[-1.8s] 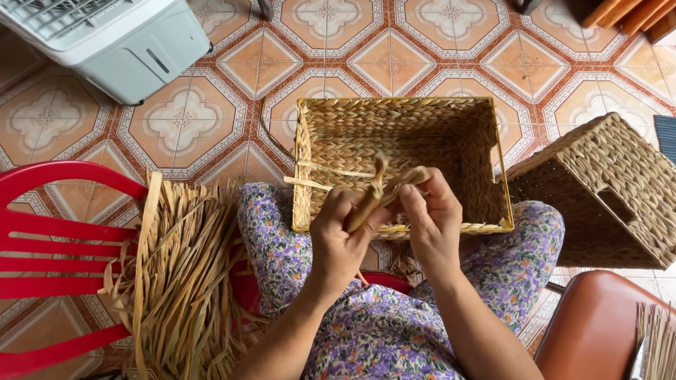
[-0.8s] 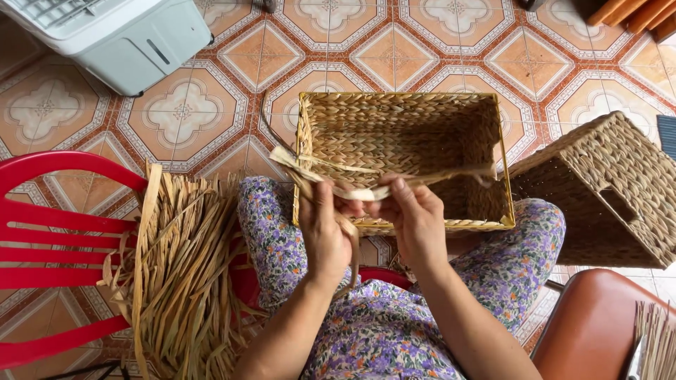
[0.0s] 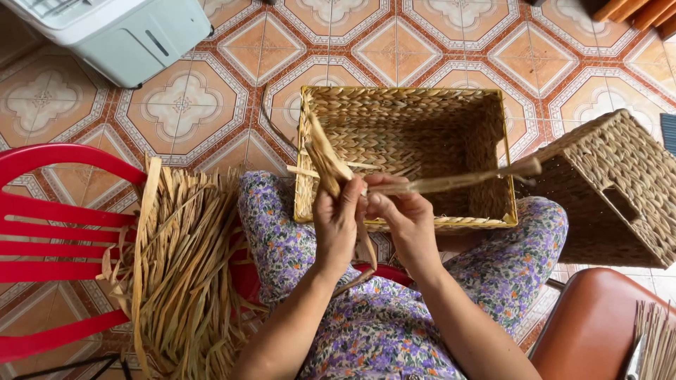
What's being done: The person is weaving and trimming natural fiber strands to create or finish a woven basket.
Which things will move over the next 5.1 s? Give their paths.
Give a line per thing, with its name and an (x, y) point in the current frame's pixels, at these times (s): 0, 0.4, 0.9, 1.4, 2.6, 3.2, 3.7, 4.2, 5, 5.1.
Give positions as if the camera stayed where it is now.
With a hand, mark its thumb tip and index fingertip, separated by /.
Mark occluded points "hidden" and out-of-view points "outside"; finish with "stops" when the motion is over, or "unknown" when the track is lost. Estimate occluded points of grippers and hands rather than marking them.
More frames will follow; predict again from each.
dried fiber strand: (391, 188) (393, 188) (394, 187) (388, 185) (397, 186) (389, 189) (381, 187) (377, 190) (382, 185) (382, 184)
dried fiber strand: (330, 182) (338, 203) (328, 195) (327, 197) (342, 203) (325, 198) (320, 196) (320, 199) stops
left hand: (349, 183)/(356, 189) (373, 203)/(365, 187) (357, 187)/(362, 191) (362, 193)/(366, 195) (378, 204)/(375, 193) (359, 190)/(361, 193) (347, 186)/(352, 185) (349, 190)/(355, 193) stops
right hand: (389, 191)/(375, 183) (401, 184)/(388, 180) (386, 189)/(380, 186) (394, 184)/(385, 186) (393, 187)/(393, 186) (398, 184)/(394, 186) (388, 189)/(387, 190) (380, 195)/(379, 191) (384, 194)/(385, 188) (374, 201)/(376, 195)

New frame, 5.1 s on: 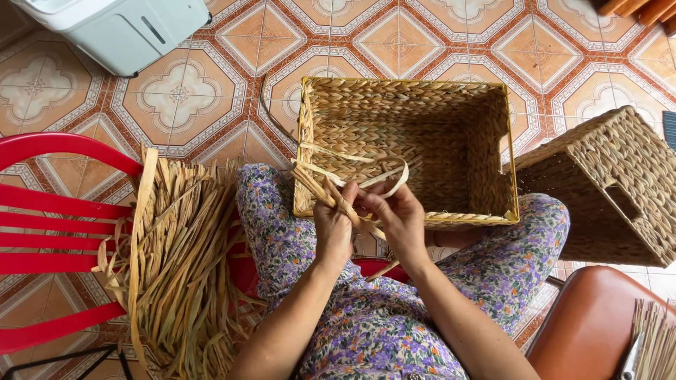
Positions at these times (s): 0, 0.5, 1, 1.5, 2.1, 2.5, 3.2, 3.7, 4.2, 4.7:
dried fiber strand: (384, 178) (381, 168) (351, 165) (350, 153) (408, 151) (424, 146) (432, 170) stops
dried fiber strand: (322, 194) (277, 193) (189, 125) (348, 101) (368, 94) (312, 81) (433, 222) (441, 226) (447, 228) (439, 227)
left hand: (349, 185)/(354, 190) (292, 173)/(303, 182) (205, 96)/(211, 101) (363, 117)/(350, 110) (379, 105)/(386, 89) (303, 109)/(312, 99) (425, 238)/(421, 220) (448, 253)/(439, 244) (448, 244)/(435, 236) (432, 231)/(422, 220)
right hand: (376, 195)/(378, 189) (454, 160)/(452, 164) (537, 130)/(526, 129) (475, 146)/(476, 134) (395, 144)/(383, 146) (430, 143)/(424, 160) (447, 229)/(452, 209) (455, 240)/(463, 220) (455, 231)/(454, 225) (445, 230)/(445, 221)

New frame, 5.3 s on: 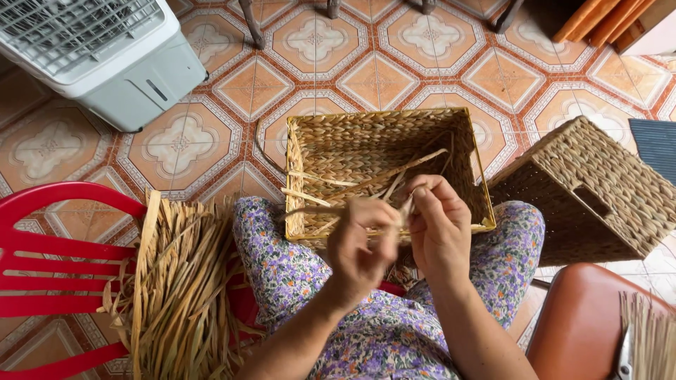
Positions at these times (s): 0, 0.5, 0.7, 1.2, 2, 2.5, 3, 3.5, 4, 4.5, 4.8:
dried fiber strand: (404, 209) (379, 192) (382, 197) (384, 197) (381, 188) (387, 192) (385, 186) (375, 199) (377, 198) (385, 198) (384, 197)
left hand: (396, 231)/(391, 227) (346, 195)/(356, 190) (361, 199)/(369, 195) (369, 195)/(374, 188) (376, 199)/(374, 186) (374, 196)/(373, 187) (370, 198)/(370, 194) (349, 197)/(356, 194) (350, 195)/(357, 195) (368, 203)/(363, 193) (341, 193)/(348, 193)
right hand: (418, 193)/(411, 191) (428, 191)/(414, 179) (392, 202)/(394, 184) (416, 187)/(404, 188) (406, 187)/(397, 187) (381, 197)/(385, 187) (403, 184)/(397, 183) (387, 195)/(386, 197) (389, 194)/(385, 199) (392, 193)/(389, 197) (382, 197)/(380, 197)

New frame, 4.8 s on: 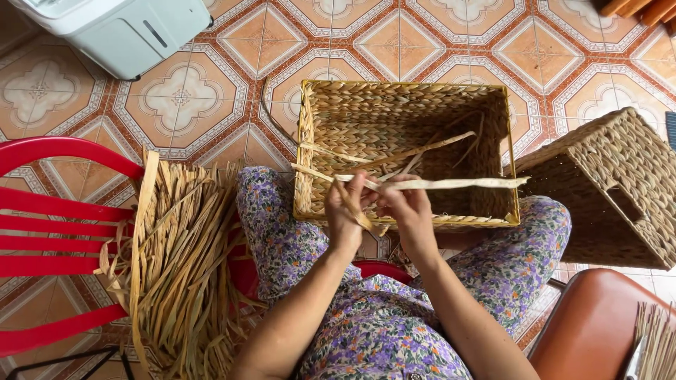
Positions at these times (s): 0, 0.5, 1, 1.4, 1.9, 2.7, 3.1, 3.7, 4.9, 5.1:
dried fiber strand: (401, 185) (457, 174) (390, 126) (448, 66) (458, 145) stops
long dried fiber strand: hidden hidden hidden hidden hidden hidden hidden (161, 167) (179, 161) (175, 157)
left hand: (354, 175)/(360, 176) (287, 160)/(298, 166) (375, 100)/(376, 83) (341, 122)/(329, 90) (149, 200)/(129, 195) (190, 172)/(191, 182) (185, 171)/(190, 173) (163, 158)/(170, 154) (176, 126)/(175, 120) (163, 95)/(165, 92)
right hand: (398, 184)/(396, 184) (435, 170)/(431, 171) (395, 159)/(386, 154) (427, 92)/(425, 91) (394, 163)/(399, 154) (386, 180)/(387, 172) (384, 182)/(384, 174) stops

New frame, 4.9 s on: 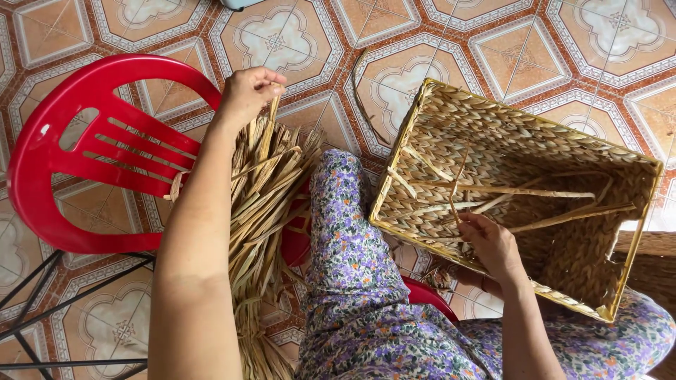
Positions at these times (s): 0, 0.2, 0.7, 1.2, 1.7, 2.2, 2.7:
long dried fiber strand: (269, 125) (271, 122) outside (585, 294) (581, 329) (563, 326) (563, 333)
left hand: (281, 88)/(283, 82) (286, 55)/(288, 52) outside (639, 318)/(653, 323) (584, 360)/(589, 353) (558, 340)/(557, 331) (554, 343)/(550, 336)
right hand: (462, 227)/(461, 218) (463, 226)/(463, 217) (478, 221)/(478, 210) (557, 311)/(554, 282) (563, 336)/(574, 329) (547, 324)/(569, 336) (553, 335)/(575, 346)

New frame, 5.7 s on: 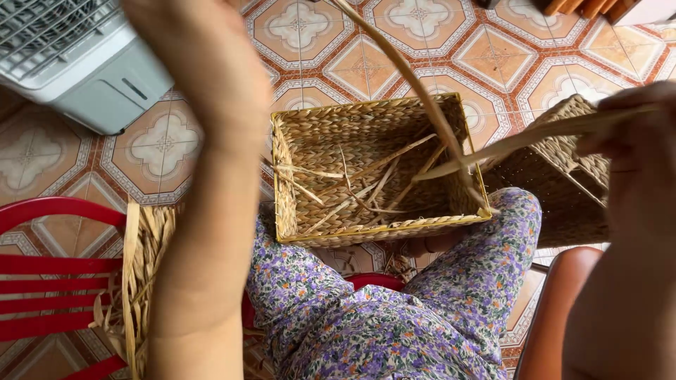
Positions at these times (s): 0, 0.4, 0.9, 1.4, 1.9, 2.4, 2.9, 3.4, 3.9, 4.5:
long dried fiber strand: hidden (468, 165) (583, 163) (467, 196) (402, 173) (336, 162) (440, 228) (461, 237) (476, 256) (453, 262)
black-handled scissors: hidden hidden hidden (636, 336) (632, 347) (631, 352) (598, 363) (480, 282) (494, 301) (526, 281)

